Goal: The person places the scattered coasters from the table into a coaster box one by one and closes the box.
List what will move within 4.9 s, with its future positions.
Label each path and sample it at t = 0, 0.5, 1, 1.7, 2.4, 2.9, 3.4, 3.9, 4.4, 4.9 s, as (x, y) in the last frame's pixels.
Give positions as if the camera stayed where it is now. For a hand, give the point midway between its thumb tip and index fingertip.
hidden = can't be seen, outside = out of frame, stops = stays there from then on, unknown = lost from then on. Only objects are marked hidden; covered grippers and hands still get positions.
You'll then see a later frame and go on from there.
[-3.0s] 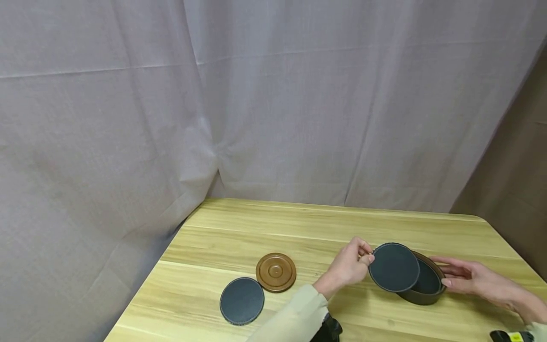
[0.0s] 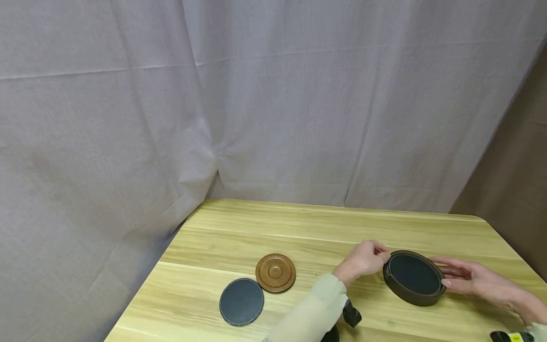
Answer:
black round coaster: (330, 335) (330, 335) (330, 335) (330, 335) (330, 335) (312, 328) (311, 330) (313, 329) (316, 327) (326, 321)
left hand: (399, 254) (383, 249) (367, 263) (342, 282) (331, 300) (328, 308) (326, 317) (328, 312) (334, 301) (339, 293)

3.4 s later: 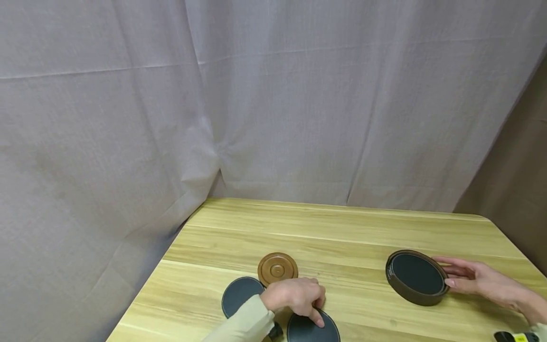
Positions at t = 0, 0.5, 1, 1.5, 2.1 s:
black round coaster: (314, 330) (315, 328) (318, 324) (329, 318) (357, 299)
left hand: (329, 316) (330, 312) (336, 300) (342, 292) (357, 275)

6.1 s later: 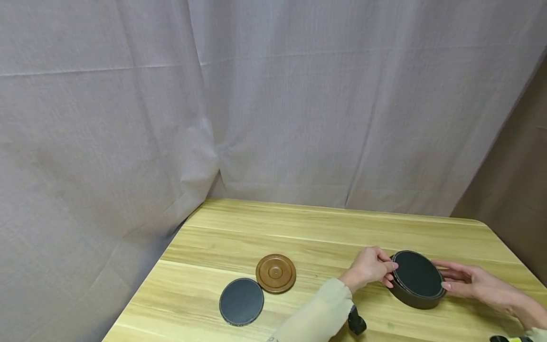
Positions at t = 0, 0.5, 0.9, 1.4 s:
left hand: (402, 265) (396, 260) (383, 256) (371, 258)

